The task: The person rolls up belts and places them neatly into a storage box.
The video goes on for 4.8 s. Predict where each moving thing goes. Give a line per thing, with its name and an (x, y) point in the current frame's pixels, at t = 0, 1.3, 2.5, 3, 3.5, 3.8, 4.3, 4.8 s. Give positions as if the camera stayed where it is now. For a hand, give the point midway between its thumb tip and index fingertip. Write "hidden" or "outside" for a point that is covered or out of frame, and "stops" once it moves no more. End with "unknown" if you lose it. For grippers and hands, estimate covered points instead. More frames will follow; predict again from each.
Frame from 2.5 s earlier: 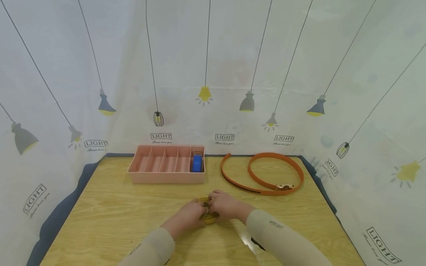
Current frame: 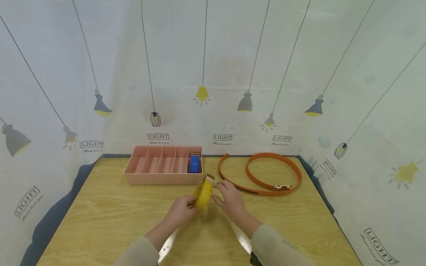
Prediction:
yellow belt: (204, 194) (182, 157) (184, 162) stops
left hand: (200, 202) (181, 164) (185, 164) (181, 163) (187, 165) (186, 165) stops
right hand: (212, 189) (196, 184) (195, 186) (195, 186) (196, 186) (195, 186) (195, 187) (192, 184)

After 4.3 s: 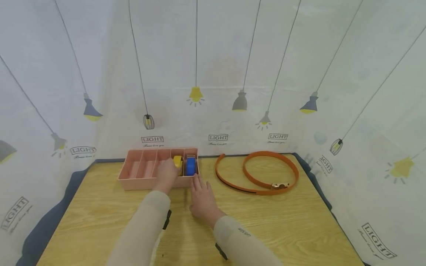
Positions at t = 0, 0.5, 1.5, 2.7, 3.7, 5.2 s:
orange belt with gold buckle: (258, 179) (258, 179) (258, 179) (254, 183) (254, 188) (255, 190)
left hand: (179, 166) (179, 169) (188, 184) (205, 190) (195, 188) (197, 190)
right hand: (192, 190) (189, 187) (220, 181) (221, 200) (217, 204) (214, 205)

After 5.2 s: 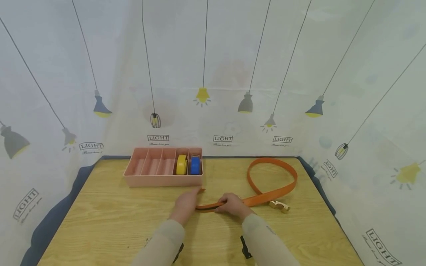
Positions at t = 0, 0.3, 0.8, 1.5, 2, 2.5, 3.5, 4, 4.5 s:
left hand: (200, 189) (202, 191) (202, 195) (200, 194) (194, 190) (197, 193) (201, 201) (200, 202) (196, 198)
right hand: (216, 205) (216, 205) (216, 205) (214, 203) (213, 202) (208, 204) (208, 200) (206, 201) (203, 203)

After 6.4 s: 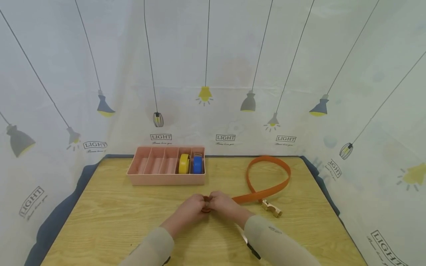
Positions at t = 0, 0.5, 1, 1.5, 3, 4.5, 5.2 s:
orange belt with gold buckle: (254, 191) (252, 192) (250, 193) (245, 192) (239, 195) (240, 187) (240, 188)
right hand: (208, 204) (210, 205) (211, 205) (209, 204) (207, 207) (241, 187) (240, 186)

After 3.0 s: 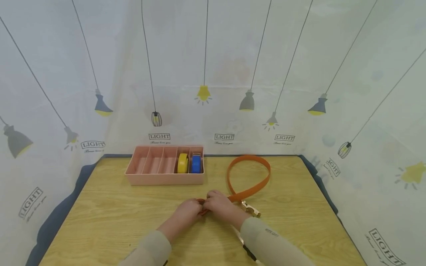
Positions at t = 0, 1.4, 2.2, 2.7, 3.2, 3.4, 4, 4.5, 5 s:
orange belt with gold buckle: (238, 194) (239, 187) (239, 187) (239, 190) (248, 192) (253, 192) (254, 196) stops
left hand: (204, 210) (207, 207) (213, 208) (215, 208) (212, 212) (208, 213) (203, 212) stops
right hand: (206, 206) (239, 186) (239, 186) (245, 190) (250, 185) (254, 183) (244, 183) (211, 204) (210, 206)

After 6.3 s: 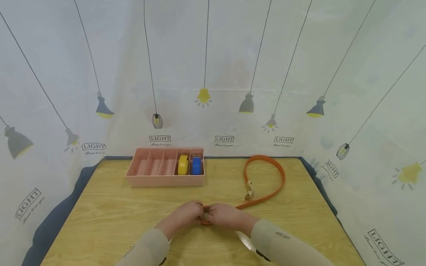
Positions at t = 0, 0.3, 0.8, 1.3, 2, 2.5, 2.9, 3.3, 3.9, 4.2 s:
orange belt with gold buckle: (256, 193) (254, 193) (253, 193) (252, 193) (247, 191) (247, 194) (246, 194) (246, 193) (242, 193) (241, 193)

